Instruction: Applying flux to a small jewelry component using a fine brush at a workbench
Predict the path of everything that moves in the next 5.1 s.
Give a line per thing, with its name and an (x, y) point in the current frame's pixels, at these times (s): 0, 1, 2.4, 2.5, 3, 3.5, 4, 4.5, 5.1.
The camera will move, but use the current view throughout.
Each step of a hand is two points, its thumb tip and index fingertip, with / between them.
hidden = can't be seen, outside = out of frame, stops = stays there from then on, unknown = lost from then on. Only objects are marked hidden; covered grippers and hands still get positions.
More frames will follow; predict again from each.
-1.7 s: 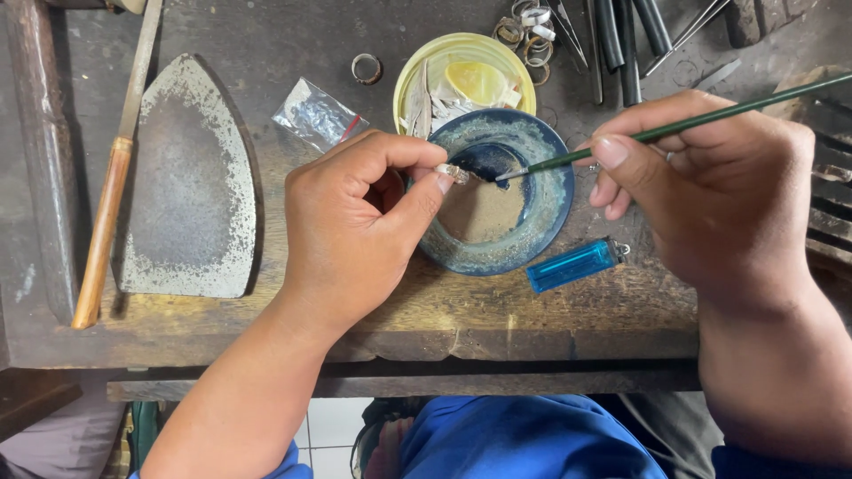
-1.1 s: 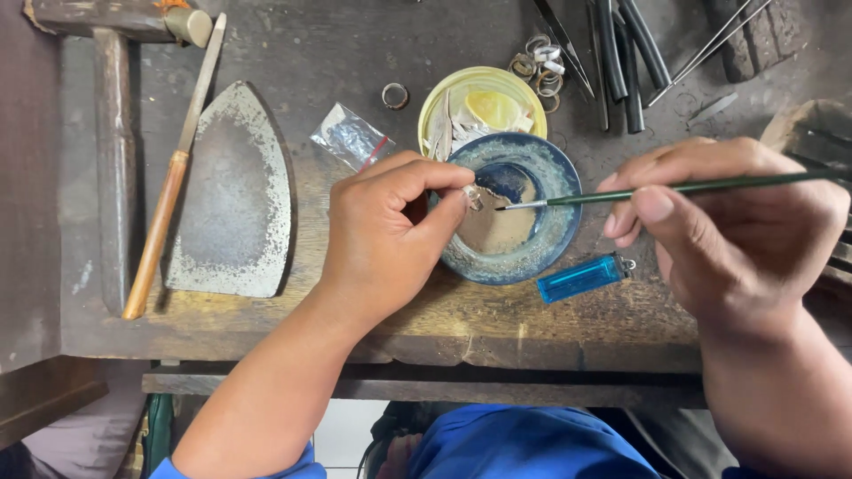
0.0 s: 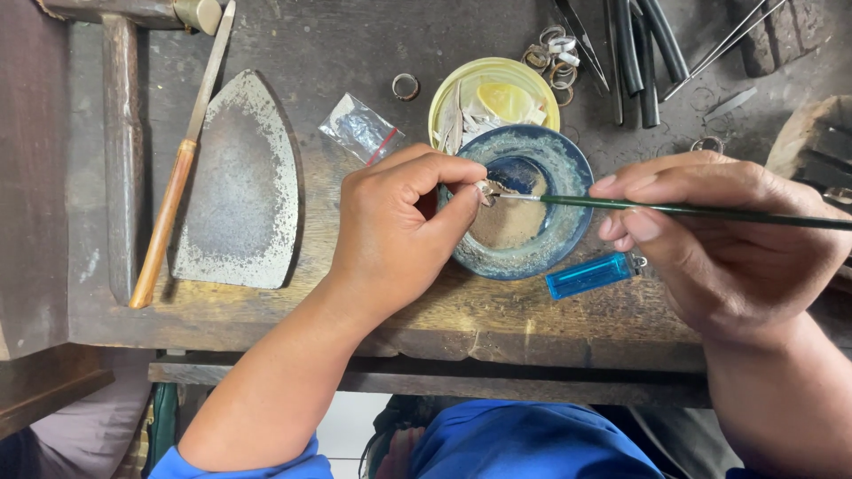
fine green-handled brush: (672, 209) (684, 162) (687, 152) (691, 167) (683, 203) (679, 208) (690, 188) (690, 181) (660, 160)
small patterned silver ring: (485, 193) (485, 187) (485, 191) (486, 193) (491, 192) (488, 194) (486, 193) (482, 186) (475, 172)
left hand: (472, 185)/(484, 177) (474, 182)/(486, 176) (473, 184)/(486, 176) (474, 184)/(486, 176) (476, 183)/(488, 177) (475, 184)/(488, 179) (474, 185)/(484, 184) (475, 181)/(477, 184) (465, 169)/(466, 173)
right hand: (626, 214)/(639, 196) (631, 159)/(636, 172) (626, 152)/(627, 159) (649, 165)/(637, 169) (640, 206)/(650, 190) (634, 210)/(647, 195) (624, 199)/(627, 206) (637, 188)/(640, 193) (586, 160)/(585, 158)

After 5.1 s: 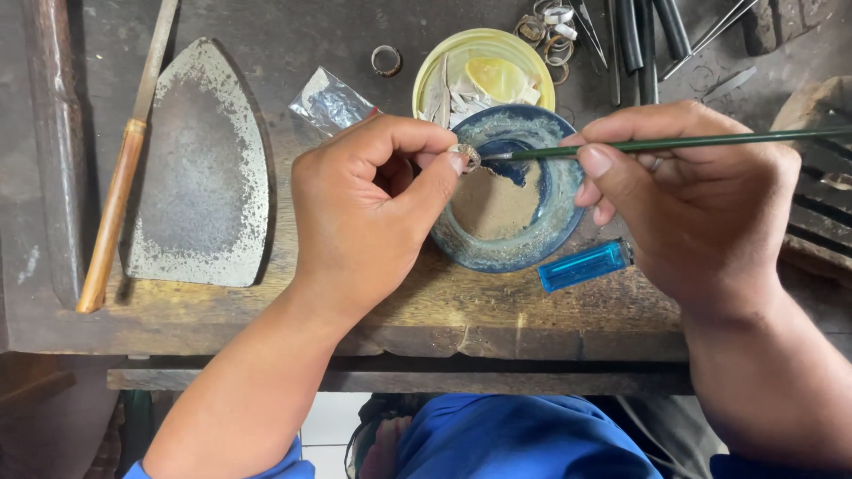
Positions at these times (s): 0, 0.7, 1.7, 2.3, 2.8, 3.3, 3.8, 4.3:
fine green-handled brush: (668, 144) (663, 150) (700, 205) (691, 210) (686, 225) (682, 232) (691, 177) (677, 132)
small patterned silver ring: (465, 157) (466, 161) (472, 172) (471, 172) (471, 175) (472, 175) (468, 173) (467, 168)
left hand: (454, 154)/(455, 158) (458, 156)/(455, 165) (464, 164)/(474, 152) stops
right hand: (586, 144)/(585, 141) (583, 149)/(587, 144) (643, 210)/(663, 186) (638, 206)/(656, 190) (627, 215)/(654, 199) (629, 221)/(645, 201) (641, 181)/(641, 183) (618, 132)/(612, 140)

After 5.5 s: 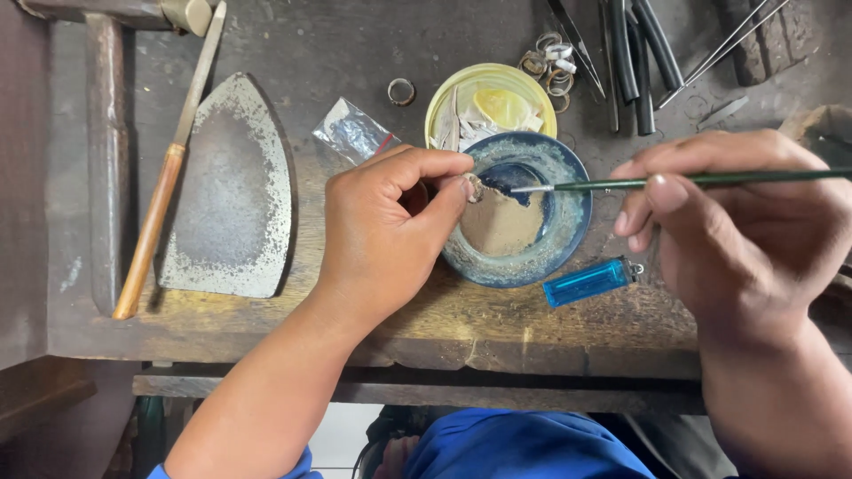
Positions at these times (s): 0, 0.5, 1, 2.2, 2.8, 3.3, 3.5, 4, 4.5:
fine green-handled brush: (682, 181) (683, 213) (677, 218) (657, 154) (653, 157) (678, 214) (677, 216) (674, 219) (672, 228)
left hand: (466, 179)/(473, 168) (470, 184)/(479, 180) (470, 183)/(479, 179) (464, 188)/(468, 194) (466, 188)/(466, 197) (469, 186)/(474, 185) stops
right hand: (655, 178)/(640, 172) (628, 221)/(643, 194) (631, 223)/(645, 199) (588, 155)/(590, 162) (592, 158)/(597, 158) (649, 217)/(658, 199) (634, 217)/(654, 199) (629, 214)/(643, 202) (620, 219)/(634, 212)

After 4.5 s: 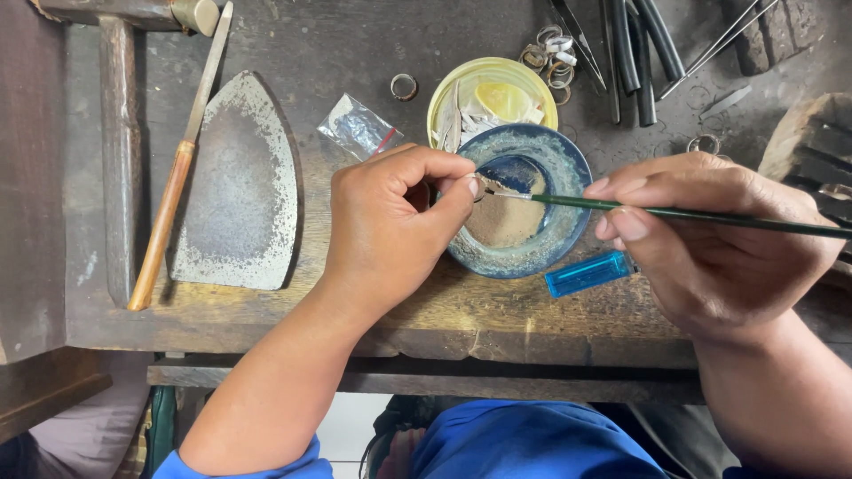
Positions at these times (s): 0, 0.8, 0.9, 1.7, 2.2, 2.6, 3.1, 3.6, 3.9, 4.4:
fine green-handled brush: (668, 213) (650, 141) (647, 142) (667, 197) (665, 201) (666, 205) (663, 210) (661, 212) (664, 211) (687, 172)
left hand: (469, 180)/(476, 176) (463, 173)/(468, 156) (462, 172)/(469, 153) (480, 187)/(484, 172) (480, 188)/(487, 173) (481, 189)/(486, 175) (475, 190)/(484, 179) stops
right hand: (617, 205)/(631, 198) (579, 145)/(580, 149) (576, 146)/(578, 148) (651, 204)/(648, 188) (637, 211)/(637, 192) (641, 214)/(636, 198) (642, 220)/(644, 201) (637, 216)/(645, 199) (639, 214)/(651, 200) (607, 194)/(608, 203)

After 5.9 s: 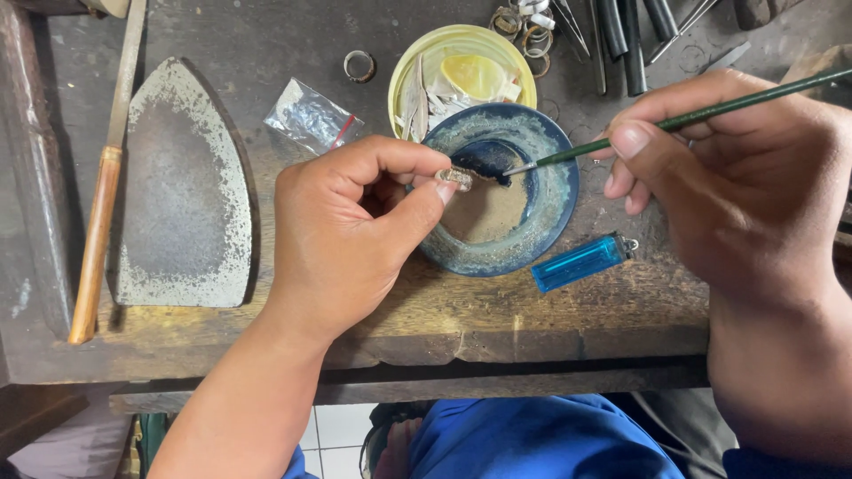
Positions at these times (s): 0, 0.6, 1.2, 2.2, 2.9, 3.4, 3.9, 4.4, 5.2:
fine green-handled brush: (679, 122) (708, 119) (704, 120) (683, 195) (690, 180) (695, 175) (767, 203) (597, 199) (523, 297)
small patterned silver ring: (454, 178) (453, 180) (454, 182) (457, 183) (453, 182) (460, 176) (487, 194) (507, 234) (492, 267)
left hand: (444, 183)/(446, 171) (443, 186)/(446, 174) (447, 186)/(446, 178) (449, 184)/(452, 176) (444, 185)/(448, 173) (456, 187)/(452, 168) (483, 224)/(468, 195) (511, 265)/(495, 242) (472, 262)/(475, 211)
right hand: (615, 123)/(614, 139) (626, 125)/(623, 141) (631, 127)/(626, 137) (651, 201)/(657, 177) (656, 186)/(647, 171) (679, 181)/(682, 190) (737, 208)/(654, 195) (526, 247)/(515, 233) (555, 242)/(530, 237)

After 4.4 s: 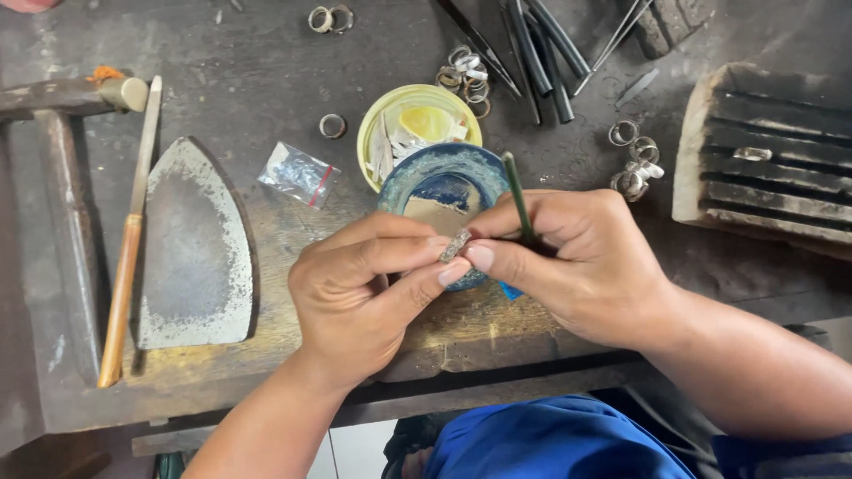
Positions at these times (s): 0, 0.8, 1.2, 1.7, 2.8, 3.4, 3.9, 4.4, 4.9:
fine green-handled brush: (522, 210) (473, 295) (697, 127) (675, 123) (665, 161) (579, 160) (575, 161) (627, 214) (598, 143)
small patterned silver ring: (455, 246) (452, 276) (423, 229) (396, 192) (397, 206) (398, 220) (423, 208) (420, 215) (422, 216)
left hand: (464, 272)/(444, 253) (441, 276)/(438, 232) (424, 230)/(422, 198) (397, 194)/(391, 167) (396, 209)/(385, 204) (399, 226)/(391, 220) (412, 215)/(411, 205) stops
right hand: (470, 255)/(464, 245) (496, 249)/(472, 246) (689, 113)/(599, 124) (700, 129)/(600, 133) (615, 176)/(576, 172) (532, 171)/(549, 183) (521, 183)/(534, 191) (593, 206)/(594, 215) (547, 155)/(552, 159)

